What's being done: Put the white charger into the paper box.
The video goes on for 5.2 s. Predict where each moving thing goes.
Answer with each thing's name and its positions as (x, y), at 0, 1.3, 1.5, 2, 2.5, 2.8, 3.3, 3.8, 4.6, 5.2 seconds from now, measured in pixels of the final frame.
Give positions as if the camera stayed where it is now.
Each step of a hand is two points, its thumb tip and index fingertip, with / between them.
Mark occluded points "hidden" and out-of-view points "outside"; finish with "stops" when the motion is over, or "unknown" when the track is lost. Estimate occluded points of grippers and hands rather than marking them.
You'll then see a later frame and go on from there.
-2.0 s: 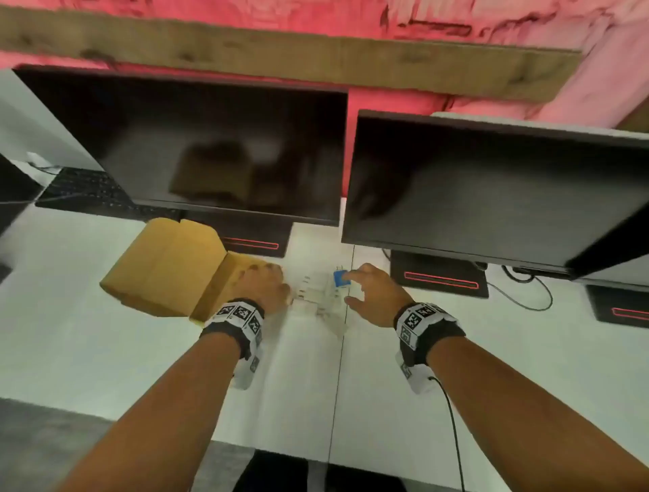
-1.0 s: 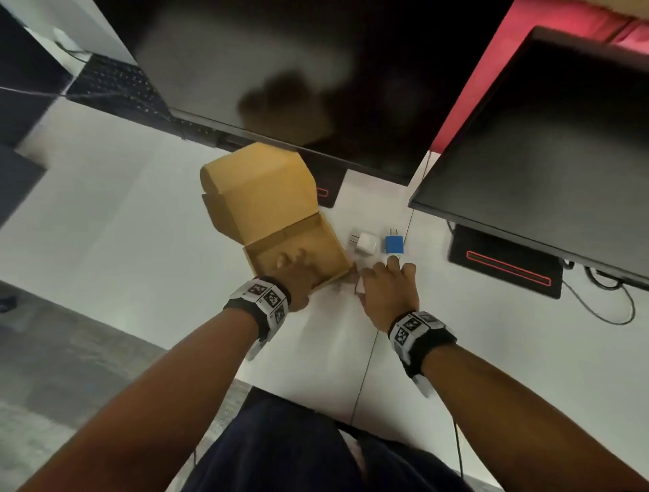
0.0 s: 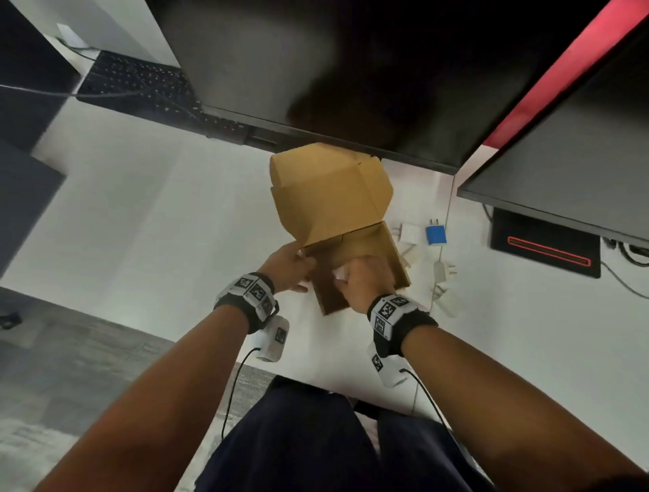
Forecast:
white charger: (341, 273) (319, 264) stops
white charger: (441, 272) (386, 250) (343, 261) (333, 253) stops
white charger: (448, 302) (448, 302) (448, 302) (448, 302) (450, 302) (449, 295) (368, 249) (350, 244) stops
white charger with logo: (410, 233) (410, 233) (410, 233) (410, 233) (410, 233) (410, 233) (410, 233) (410, 233) (407, 232) (388, 234)
left hand: (312, 263)/(311, 251) (314, 264)/(322, 254) (310, 264)/(324, 257) (331, 262)/(321, 253) (330, 258)/(315, 248) (330, 258)/(316, 249) (327, 257)/(318, 249) (329, 255)/(315, 248) stops
right hand: (335, 278)/(344, 287) (394, 261)/(393, 247) (350, 275)/(341, 265) (343, 281)/(332, 260) (442, 284)/(449, 272) (441, 299)/(443, 296) (364, 249)/(366, 240) (347, 255)/(357, 260) (408, 241)/(404, 218) (380, 241)/(385, 220)

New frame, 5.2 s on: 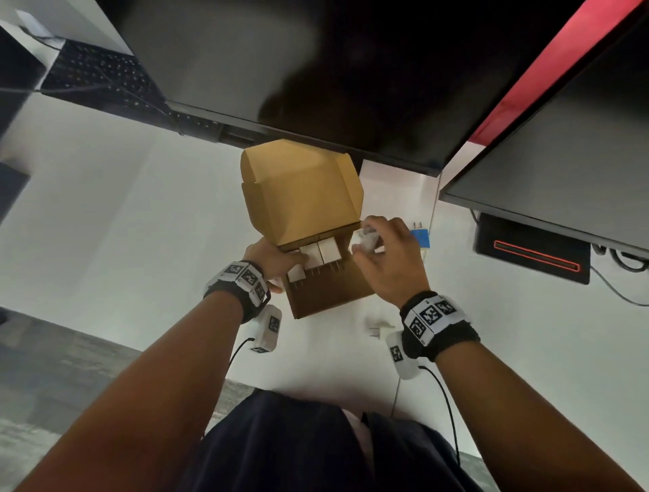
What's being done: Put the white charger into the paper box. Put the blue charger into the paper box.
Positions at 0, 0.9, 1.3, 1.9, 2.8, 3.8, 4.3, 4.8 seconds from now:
blue charger: (420, 238) (420, 238) (420, 238) (420, 238) (420, 238) (374, 264) (339, 280) (336, 278)
white charger with logo: (364, 240) (346, 243) stops
white charger: hidden hidden (393, 268) (339, 274) (321, 285) stops
left hand: (309, 258)/(296, 249) (307, 257)/(292, 248) (299, 265)/(291, 260) (291, 268)/(292, 260) (292, 267)/(292, 261) (299, 267)/(293, 257) (300, 266)/(295, 259) (306, 263)/(293, 257)
right hand: (355, 249)/(361, 226) (354, 263)/(351, 251) (393, 284)/(389, 250) (336, 282)/(331, 270) (328, 295)/(323, 288) (361, 274)/(365, 260) (335, 282)/(345, 281) (330, 285)/(345, 286)

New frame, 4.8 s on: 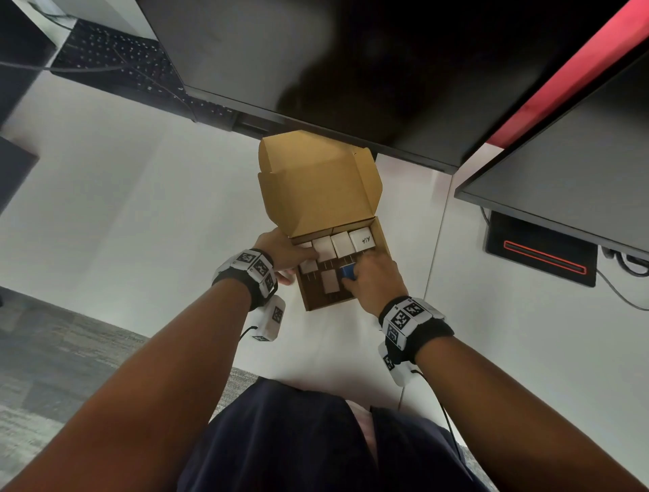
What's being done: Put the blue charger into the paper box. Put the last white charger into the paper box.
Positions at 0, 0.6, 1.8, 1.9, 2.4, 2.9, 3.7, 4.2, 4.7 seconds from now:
brown cardboard box: (326, 216) (324, 217) (326, 219) (326, 219) (328, 217) (329, 216) (327, 220) (343, 257) (378, 259)
white charger: (308, 262) (309, 263) (311, 265) (311, 265) (308, 264) (315, 275) (331, 297) stops
small white charger: hidden hidden (395, 331) (386, 332) (325, 283) (312, 287) (325, 324) stops
left hand: (318, 256)/(304, 250) (317, 257)/(305, 252) (324, 255)/(303, 246) (323, 255)/(303, 247) (323, 253)/(303, 252) (322, 252)/(301, 257) (271, 252)/(290, 222) (284, 248)/(289, 256) (307, 211)/(322, 220)
right hand: (342, 279)/(356, 280) (338, 277)/(345, 280) (384, 344)/(387, 321) (377, 342)/(376, 325) (328, 291)/(315, 280) (320, 293)/(306, 274) (371, 215)/(388, 191) (415, 221)/(387, 233) (485, 228)/(436, 229)

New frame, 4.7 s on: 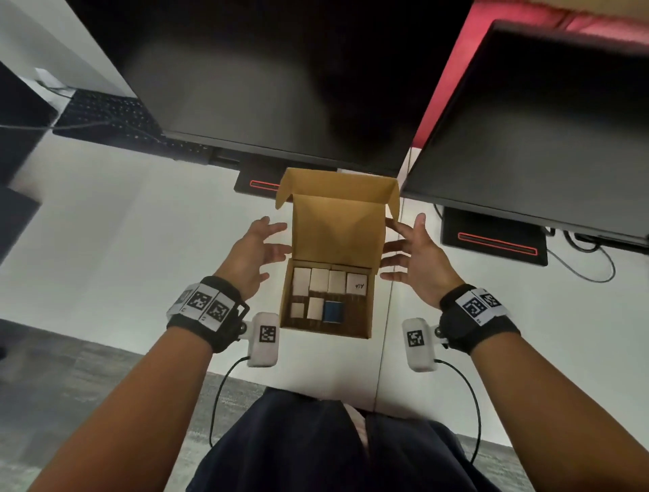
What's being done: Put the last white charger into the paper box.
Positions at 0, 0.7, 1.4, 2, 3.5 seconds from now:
brown cardboard box: (334, 254) (356, 286) (357, 289) (371, 277) (392, 234)
left hand: (267, 218)/(285, 227) (322, 284)/(321, 244) (317, 307)/(309, 314) (331, 297)/(335, 308) (353, 263)/(364, 233)
right hand: (416, 214)/(382, 223) (394, 304)/(405, 292) (390, 316)/(394, 326) (406, 307)/(405, 312) (415, 277)/(420, 259)

